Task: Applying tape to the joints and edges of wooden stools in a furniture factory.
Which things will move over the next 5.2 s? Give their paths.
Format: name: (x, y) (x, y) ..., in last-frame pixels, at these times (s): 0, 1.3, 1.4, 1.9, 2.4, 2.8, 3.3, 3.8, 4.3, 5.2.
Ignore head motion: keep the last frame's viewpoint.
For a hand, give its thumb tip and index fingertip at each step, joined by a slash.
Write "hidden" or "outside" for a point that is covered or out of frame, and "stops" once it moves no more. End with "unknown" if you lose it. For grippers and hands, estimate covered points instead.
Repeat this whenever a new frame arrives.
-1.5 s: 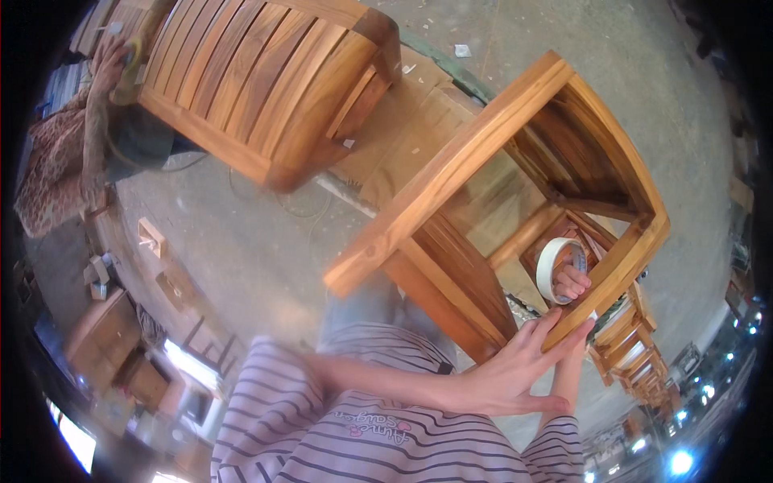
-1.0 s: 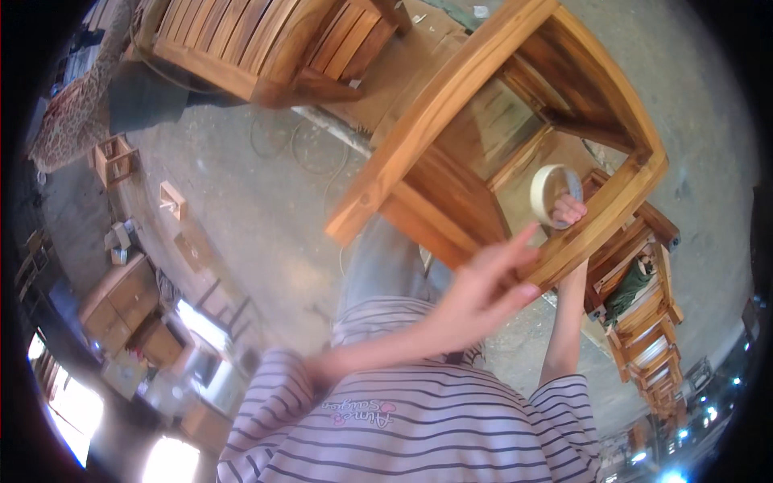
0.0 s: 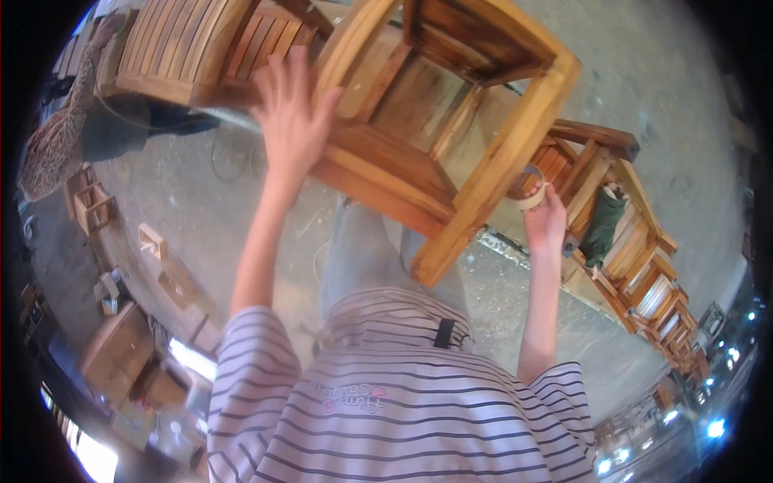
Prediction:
roll of masking tape: (527, 187) (492, 252) (490, 255) (485, 262) (472, 266) (482, 281) (497, 296) (509, 297) (486, 297) (494, 313)
left hand: (339, 93)/(292, 52) (482, 267)/(492, 249) (480, 265)/(487, 254) (470, 282)/(475, 277) (449, 284)/(456, 278) (460, 295)/(466, 291) (482, 304)/(492, 292) (485, 306)/(497, 298) (460, 308)/(466, 301) (474, 330)/(478, 325)
right hand: (550, 186)/(543, 181) (482, 275)/(503, 246) (478, 280)/(499, 250) (483, 280)/(488, 270) (462, 285)/(466, 282) (468, 299)/(474, 299) (485, 311)/(492, 308) (493, 308)/(500, 304) (472, 311)/(478, 312) (477, 334)/(486, 332)

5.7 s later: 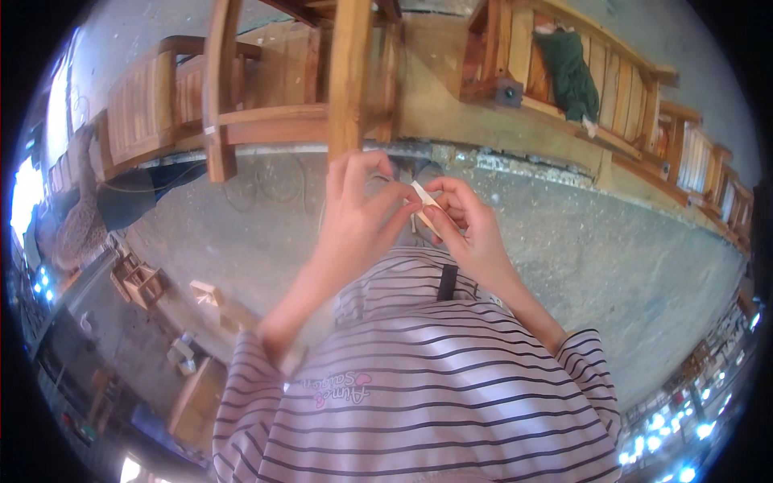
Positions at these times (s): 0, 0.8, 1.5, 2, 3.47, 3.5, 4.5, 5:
roll of masking tape: (426, 208) (354, 257) (336, 165) (389, 119) hidden hidden (422, 95) (448, 152)
left hand: (409, 209)/(407, 197) (297, 231)/(293, 224) (290, 181)/(312, 170) (346, 140)/(345, 124) (369, 96)/(367, 80) (374, 96)/(371, 81) (219, 88)/(192, 75) (257, 26)/(220, 3)
right hand: (430, 211)/(429, 201) (327, 227)/(334, 224) (314, 183)/(341, 143) (363, 126)/(393, 99) (112, 321)/(114, 303) (111, 322)/(113, 305) (457, 68)/(453, 70) (481, 148)/(479, 146)

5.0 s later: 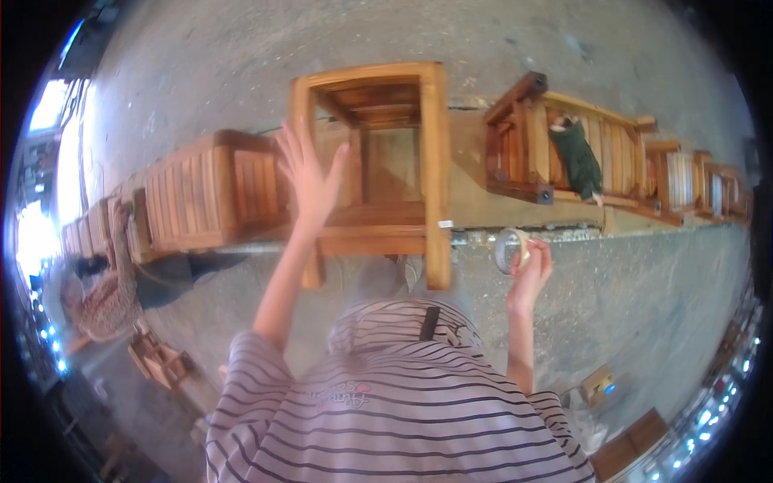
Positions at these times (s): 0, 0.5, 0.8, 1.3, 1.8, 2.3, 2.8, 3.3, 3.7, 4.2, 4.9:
roll of masking tape: (511, 251) (555, 261) (559, 256) (540, 233) (426, 241) (334, 268) (342, 289) (354, 299) (360, 301) (355, 303) (354, 312)
left hand: (347, 148)/(305, 117) (433, 130)/(404, 82) (431, 133)/(400, 85) (483, 200)/(489, 166) (311, 187)/(288, 167) (322, 276)/(321, 256) (331, 286)/(325, 276) (336, 295)/(331, 285) (342, 294)/(339, 282) (348, 293)/(344, 284) (342, 305)/(341, 289)
right hand: (534, 244)/(532, 242) (569, 252)/(565, 253) (572, 247)/(568, 247) (555, 221)/(550, 221) (439, 232)/(434, 217) (336, 279)/(332, 244) (344, 299)/(345, 273) (354, 302)/(355, 284) (358, 296)/(359, 290) (353, 299)/(354, 294) (356, 316)/(356, 290)

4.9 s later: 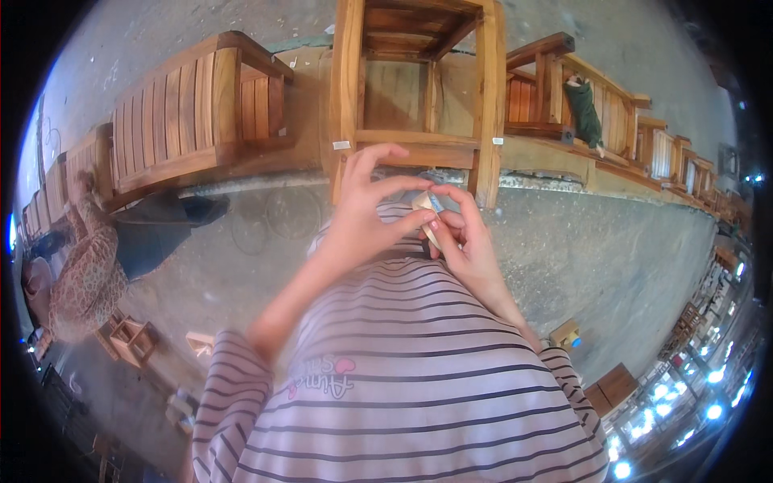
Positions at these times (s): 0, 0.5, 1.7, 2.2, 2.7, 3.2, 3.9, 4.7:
roll of masking tape: (429, 219) (437, 186) (523, 174) (528, 136) (521, 112) (525, 129) (528, 133) (542, 99)
left hand: (421, 208)/(425, 187) (413, 196)/(415, 182) (494, 170)/(495, 158) (497, 134)/(502, 124) (485, 108)/(483, 103) (473, 82)/(470, 86) (476, 98)/(480, 105) (487, 92)/(500, 106)
right hand: (432, 224)/(432, 192) (437, 198)/(436, 191) (505, 180)/(507, 176) (509, 142)/(513, 139) (502, 115)/(506, 111) (529, 124)/(528, 127) (538, 124)/(537, 128) (555, 90)/(554, 88)

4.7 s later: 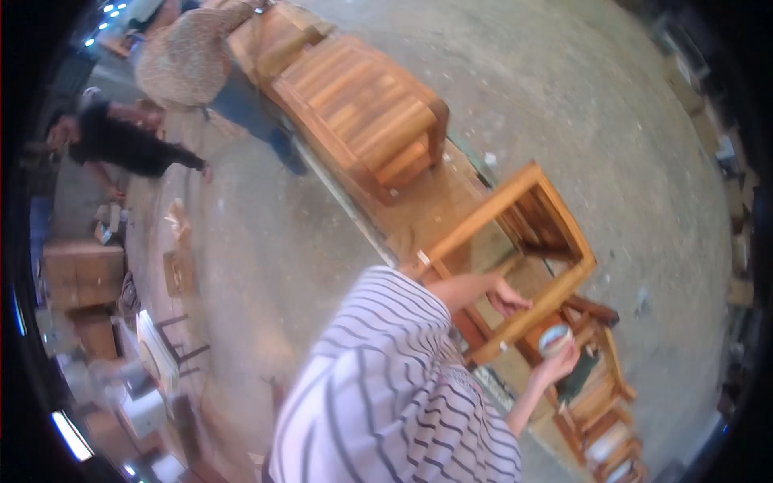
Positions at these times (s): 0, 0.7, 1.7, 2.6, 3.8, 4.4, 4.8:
slatted wooden stool: (505, 260) (505, 260) (495, 264) (464, 278) (444, 267) (475, 266) (475, 266)
roll of masking tape: (556, 342) (547, 345) (494, 239) (495, 301) hidden (454, 345) (421, 304)
left hand: (529, 306)/(527, 322) (526, 302)/(523, 314) (420, 263)/(420, 240) (426, 187)/(418, 180) (290, 292)/(307, 308) (357, 298)/(348, 314) (415, 307)/(422, 296)
right hand: (569, 343)/(571, 341) (564, 348)/(562, 347) (508, 229)/(507, 228) (527, 305)/(517, 302) (500, 344)/(495, 341) (448, 351)/(454, 346) (417, 312)/(429, 297)

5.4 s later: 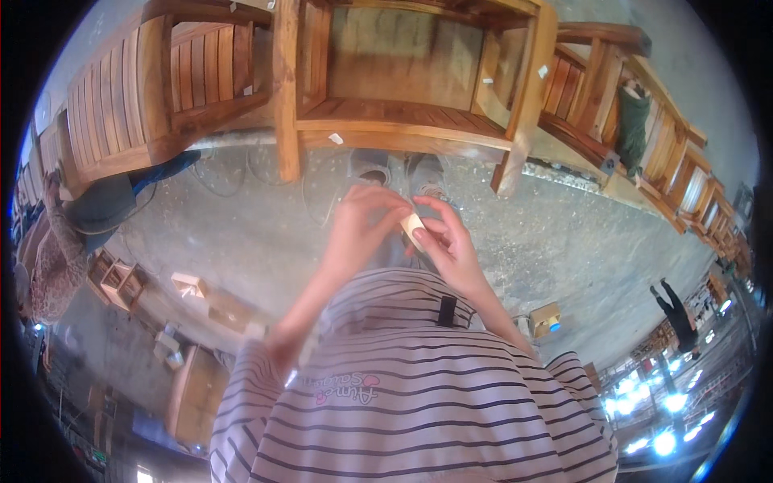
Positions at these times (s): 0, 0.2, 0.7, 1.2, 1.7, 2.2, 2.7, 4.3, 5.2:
slatted wooden stool: (408, 70) (408, 70) (408, 70) (408, 70) (408, 70) (408, 70) (408, 70) (409, 73) (408, 30)
roll of masking tape: (413, 231) (439, 239) (469, 249) (490, 232) (467, 237) (430, 218) (387, 187) hidden hidden
left hand: (401, 214)/(402, 209) (428, 221)/(427, 217) (463, 237)/(461, 230) (476, 240)/(478, 233) (454, 237)/(453, 235) (418, 222)/(420, 226) (371, 197)/(366, 190) (267, 45)/(281, 43) (246, 100)/(251, 87)
right hand: (415, 233)/(415, 201) (441, 241)/(441, 211) (468, 242)/(466, 240) (484, 240)/(484, 240) (465, 242)/(467, 239) (426, 229)/(428, 226) (382, 197)/(386, 196) (561, 70)/(557, 66) (595, 115)/(587, 102)

